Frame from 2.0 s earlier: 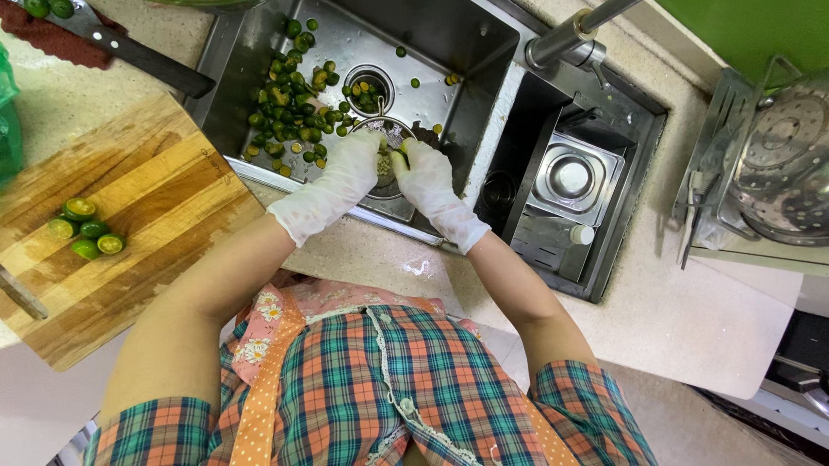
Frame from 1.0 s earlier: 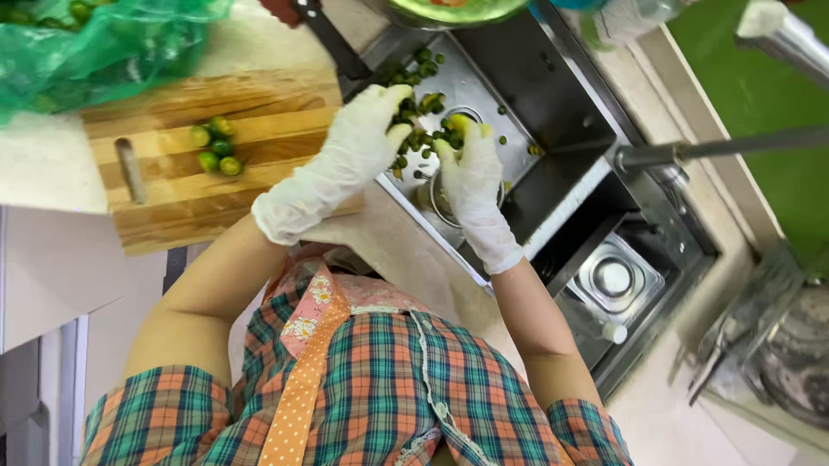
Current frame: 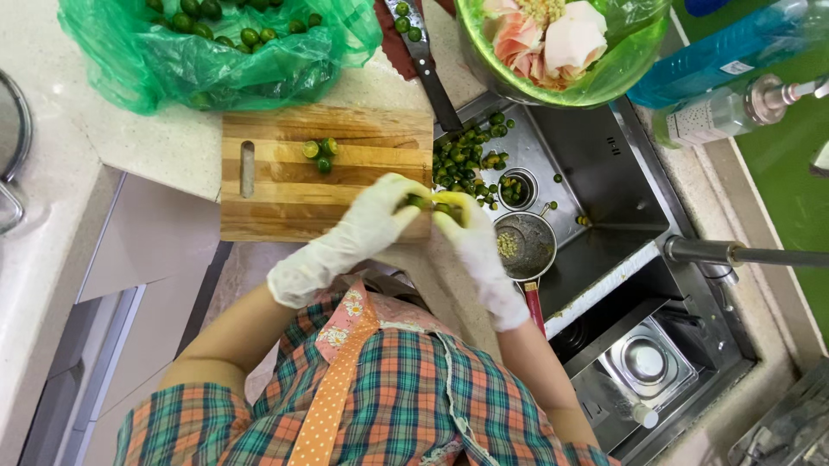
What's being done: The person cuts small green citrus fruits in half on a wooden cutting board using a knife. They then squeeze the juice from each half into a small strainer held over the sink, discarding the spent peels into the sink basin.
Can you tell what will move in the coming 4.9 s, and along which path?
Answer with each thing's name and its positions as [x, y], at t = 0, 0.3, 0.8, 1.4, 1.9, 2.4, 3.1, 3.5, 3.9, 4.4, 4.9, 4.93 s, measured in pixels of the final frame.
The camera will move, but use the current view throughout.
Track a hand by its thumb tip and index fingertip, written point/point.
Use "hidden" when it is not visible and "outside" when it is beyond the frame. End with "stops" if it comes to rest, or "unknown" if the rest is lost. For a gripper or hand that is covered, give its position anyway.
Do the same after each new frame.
small green citrus: [417, 202] [510, 227] [514, 231] [519, 229] [519, 229] hidden hidden hidden hidden hidden hidden hidden
small green citrus: [448, 211] [526, 236] [523, 237] [533, 235] [536, 238] hidden hidden hidden hidden hidden hidden hidden
small green citrus: [311, 150] [311, 150] [311, 150] [311, 150] [311, 150] [311, 150] [305, 167] [298, 195] [358, 196] [425, 174] [468, 197] [470, 198]
small green citrus: [329, 146] [329, 146] [329, 146] [329, 146] [329, 146] [329, 146] [339, 152] [351, 160] [370, 171] [447, 170] [532, 234] [537, 236]
left hand: [415, 212]/[421, 197] [505, 233]/[513, 222] [514, 235]/[509, 230] [518, 234]/[518, 227] [521, 235]/[518, 226] [532, 219]/[519, 214] [305, 179]/[303, 156] [304, 202]/[301, 181] [361, 207]/[358, 187] [423, 192]/[424, 178] [514, 237]/[518, 232] [517, 238]/[521, 234]
right hand: [437, 219]/[439, 202] [519, 244]/[527, 235] [524, 236]/[537, 238] [533, 244]/[542, 238] [539, 237]/[548, 234] [545, 215]/[548, 219] [344, 165]/[335, 149] [353, 176]/[345, 155] [370, 182]/[365, 165] [438, 187]/[438, 168] [522, 238]/[529, 232] [526, 239]/[533, 233]

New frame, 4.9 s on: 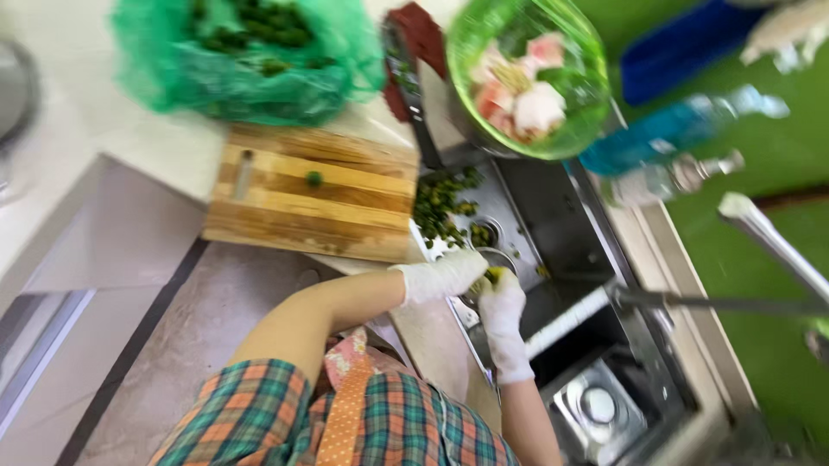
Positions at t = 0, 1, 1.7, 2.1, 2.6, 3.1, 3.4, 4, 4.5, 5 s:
small green citrus: [434, 235] [494, 275] hidden hidden hidden hidden hidden hidden hidden hidden
small green citrus: [492, 276] [512, 283] [517, 283] [514, 282] hidden hidden hidden hidden hidden hidden
small green citrus: [313, 179] [313, 179] [313, 179] [313, 179] [326, 194] [340, 210] [329, 198] [346, 188] [362, 179] [537, 264]
left hand: [475, 278]/[479, 275] [482, 278]/[488, 274] [500, 282]/[496, 277] [509, 285]/[501, 276] [350, 197]/[349, 189] [329, 211]/[325, 198] [308, 218]/[302, 191] [316, 200]/[309, 174] [352, 204]/[339, 157] [462, 300]/[474, 279]
right hand: [482, 276]/[489, 272] [506, 283]/[514, 284] [511, 284]/[517, 284] [518, 278]/[515, 285] [397, 230]/[405, 207] [332, 234]/[326, 206] [328, 184]/[308, 176] [336, 162]/[306, 157] [367, 187]/[344, 160] [539, 267]/[541, 252]

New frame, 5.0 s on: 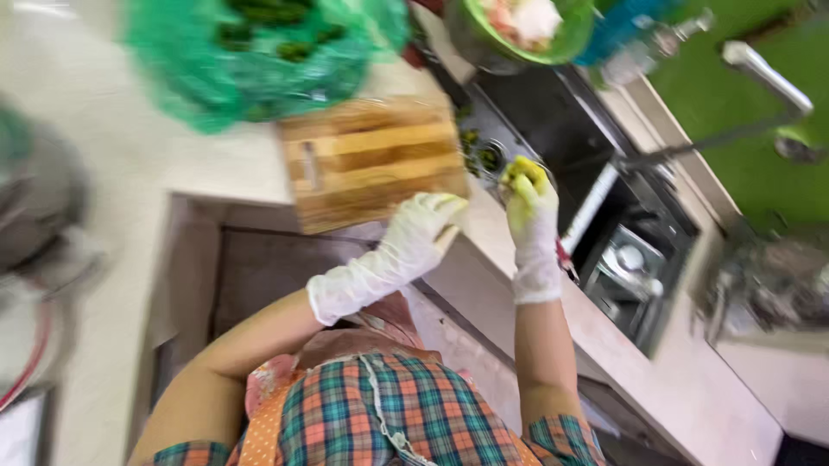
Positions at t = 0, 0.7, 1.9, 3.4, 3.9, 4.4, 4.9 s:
black-handled knife: [434, 62] [434, 62] [434, 62] [480, 134] [485, 146] [481, 174] [450, 169]
left hand: [454, 229]/[461, 205] [481, 195]/[484, 178] [483, 193]/[492, 168] [286, 99]/[281, 74] [398, 187]/[395, 165] [396, 197]/[391, 186] [396, 196]/[393, 180]
right hand: [521, 177]/[519, 161] [495, 206]/[504, 211] [528, 192]/[523, 199] [471, 195]/[475, 162] [450, 228]/[454, 191] [448, 252]/[445, 216] [425, 234]/[423, 201]

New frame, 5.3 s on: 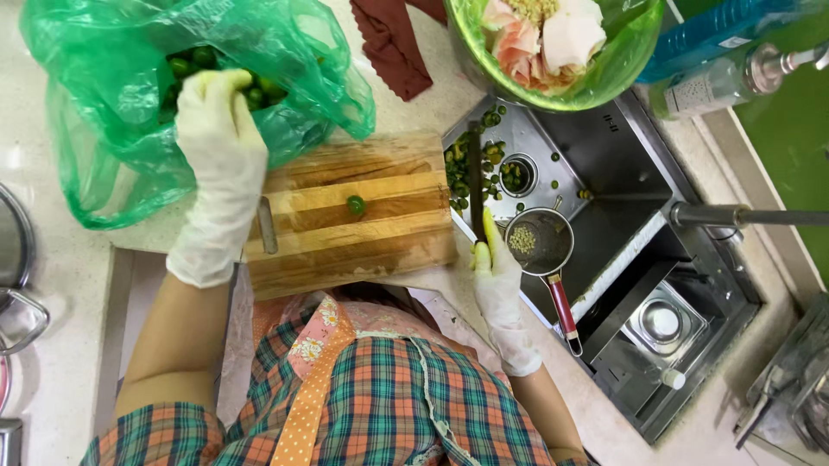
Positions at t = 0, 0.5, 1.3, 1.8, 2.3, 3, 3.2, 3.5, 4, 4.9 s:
black-handled knife: [477, 214] [416, 225] [430, 229] [416, 208] [471, 211] [375, 161] [412, 183] [427, 237] [442, 236] [473, 224]
small green citrus: hidden [266, 117] [408, 183] [410, 186] [346, 199] stops
small green citrus: hidden hidden hidden hidden hidden [209, 126] [270, 149] [407, 173] [429, 188] [358, 206]
left hand: [247, 103]/[245, 87] [290, 144]/[276, 110] [391, 196]/[387, 179] [391, 198]/[390, 180] [286, 136]/[285, 110] [264, 138]/[248, 107] [312, 167]/[300, 135] [389, 188]/[390, 162] [402, 201]/[400, 187] [284, 128]/[279, 114]
right hand: [479, 245]/[489, 209] [429, 263]/[428, 226] [442, 273]/[439, 237] [429, 251]/[427, 214] [477, 244]/[483, 209] [403, 209]/[393, 168] [432, 231]/[429, 194] [438, 270]/[437, 236] [449, 283]/[450, 247] [474, 257]/[486, 222]

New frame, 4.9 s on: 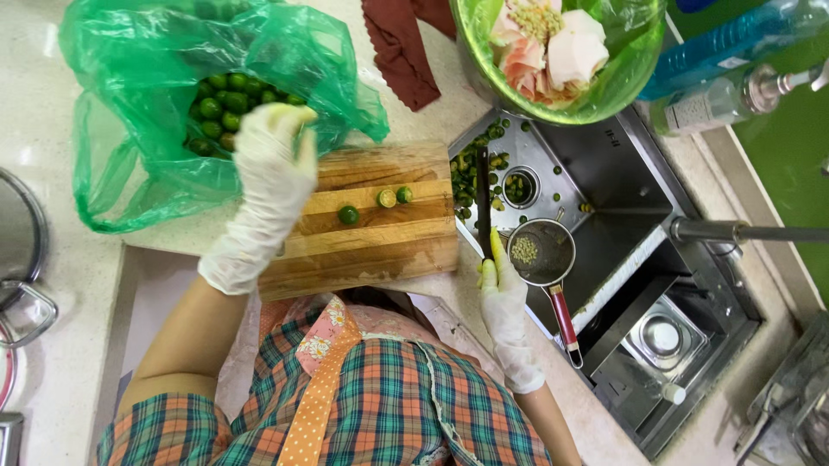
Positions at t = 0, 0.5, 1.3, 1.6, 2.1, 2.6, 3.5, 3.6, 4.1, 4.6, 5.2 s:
black-handled knife: [484, 230] [426, 234] [443, 239] [444, 240] [419, 189] [455, 230] [452, 228] [450, 232] [434, 212] [456, 226] [420, 224]
small green citrus: hidden [332, 149] [399, 189] [401, 189] [403, 189] [347, 147] stops
small green citrus: hidden hidden hidden hidden hidden hidden [429, 188] [430, 187] [423, 192] [394, 180] [394, 180]
small brownish citrus: [228, 140] [228, 140] [228, 140] [228, 140] [228, 140] [228, 140] [228, 140] [228, 140] [228, 140] [234, 119] [487, 128]
left hand: [310, 131]/[306, 117] [332, 164]/[327, 135] [405, 200]/[404, 187] [406, 200]/[404, 186] [406, 200]/[406, 186] [242, 113]/[241, 93] [420, 202]/[420, 183] [420, 201]/[418, 184] [421, 206]/[421, 188] [244, 131]/[232, 111] [398, 146]/[394, 113]
right hand: [484, 263]/[497, 229] [436, 268]/[437, 234] [452, 283]/[453, 248] [456, 286]/[455, 249] [430, 235]/[431, 200] [464, 262]/[471, 225] [459, 272]/[464, 238] [458, 276]/[462, 241] [444, 246]/[446, 213] [463, 260]/[470, 227] [431, 268]/[431, 234]

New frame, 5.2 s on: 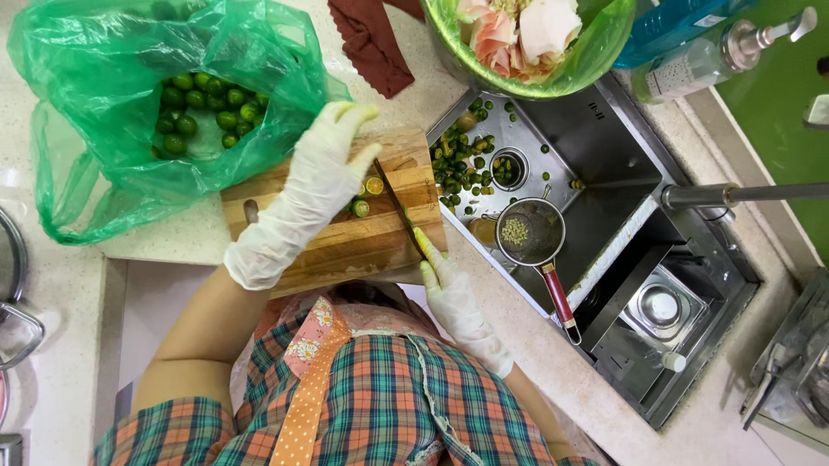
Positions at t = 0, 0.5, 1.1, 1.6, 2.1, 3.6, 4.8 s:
black-handled knife: [408, 223] [410, 229] [416, 224] [443, 229] [425, 192] [430, 223] [425, 224]
small green citrus: hidden hidden [266, 129] [404, 186] [406, 185] hidden hidden
small green citrus: hidden hidden hidden hidden hidden [372, 169] [396, 188]
left hand: [376, 148]/[369, 114] [215, 126]/[189, 94] [253, 123]/[266, 113] [406, 193]/[407, 181] [408, 192]/[409, 179] [377, 182]/[377, 159] [394, 200]/[394, 185]
right hand: [423, 266]/[420, 232] [424, 264]/[422, 232] [432, 264]/[430, 232] [453, 276]/[454, 240] [436, 240]/[437, 206] [441, 264]/[445, 231] [439, 270]/[437, 234]

